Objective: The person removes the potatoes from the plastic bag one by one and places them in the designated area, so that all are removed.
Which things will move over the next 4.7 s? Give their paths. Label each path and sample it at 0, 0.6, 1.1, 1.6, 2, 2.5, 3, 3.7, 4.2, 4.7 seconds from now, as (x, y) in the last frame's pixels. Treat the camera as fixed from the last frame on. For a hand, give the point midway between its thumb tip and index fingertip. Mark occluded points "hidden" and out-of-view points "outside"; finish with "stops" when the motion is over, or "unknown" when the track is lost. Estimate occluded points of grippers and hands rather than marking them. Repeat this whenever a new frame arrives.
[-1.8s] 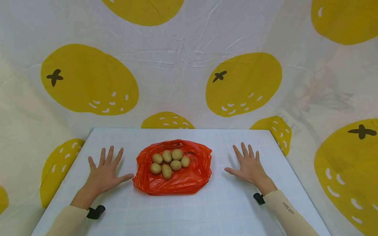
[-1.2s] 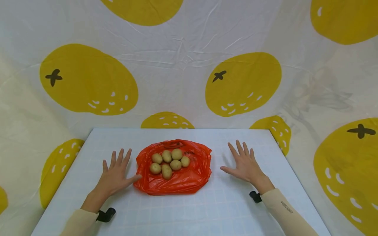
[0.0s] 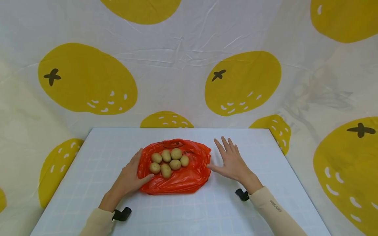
right hand: (211, 154) (203, 152) (194, 152) (184, 153) (177, 153) (169, 151) (160, 154) (168, 154) (171, 155) (172, 154)

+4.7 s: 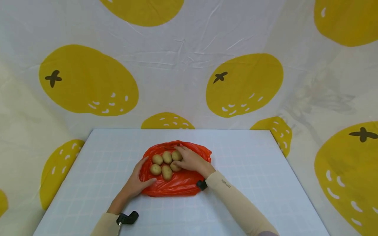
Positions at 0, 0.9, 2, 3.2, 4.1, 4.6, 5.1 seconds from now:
round yellow potato: (177, 155) (177, 155) (177, 154) (178, 154) (182, 148) (184, 149) (188, 149)
right hand: (173, 156) (173, 154) (174, 154) (176, 154) (180, 147) (183, 150) (186, 149)

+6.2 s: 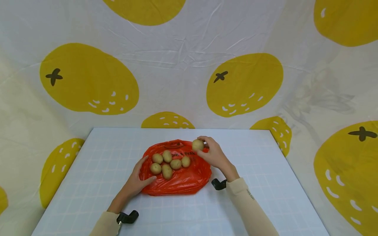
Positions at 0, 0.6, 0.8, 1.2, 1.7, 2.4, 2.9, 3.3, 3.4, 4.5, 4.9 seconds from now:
round yellow potato: (198, 146) (204, 145) (207, 146) (211, 147) (217, 147) (221, 150) stops
right hand: (197, 146) (203, 146) (205, 146) (210, 147) (215, 148) (219, 150) stops

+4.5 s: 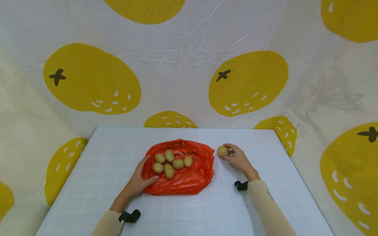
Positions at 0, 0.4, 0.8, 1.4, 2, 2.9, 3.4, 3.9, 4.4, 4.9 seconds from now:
right hand: (222, 152) (222, 151) (223, 151) (225, 149) (222, 147) (206, 145) (194, 144) (181, 145) (173, 147) (171, 150)

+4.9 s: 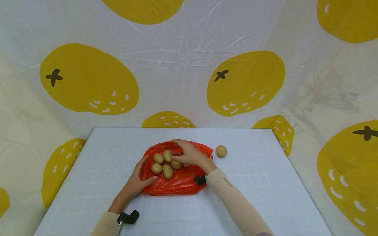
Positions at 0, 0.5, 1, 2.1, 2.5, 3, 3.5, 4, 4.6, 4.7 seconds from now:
oval yellow potato: (168, 156) (168, 156) (168, 156) (168, 156) (168, 156) (168, 156) (168, 154) (175, 153) (181, 153) (182, 152)
right hand: (170, 150) (168, 154) (166, 157) (165, 156) (165, 156) (165, 156) (165, 154) (171, 153) (178, 154) (179, 153)

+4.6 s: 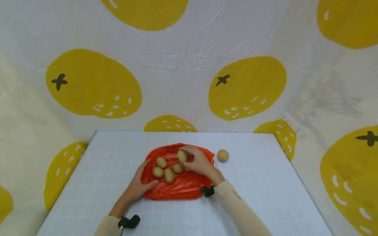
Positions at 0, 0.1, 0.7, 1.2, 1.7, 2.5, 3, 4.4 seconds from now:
oval yellow potato: (182, 156) (183, 156) (192, 153) (198, 152) (205, 150) (217, 149) (223, 149) (230, 150)
right hand: (179, 157) (181, 157) (191, 155) (197, 153) (204, 151) (216, 150) (222, 150) (229, 151)

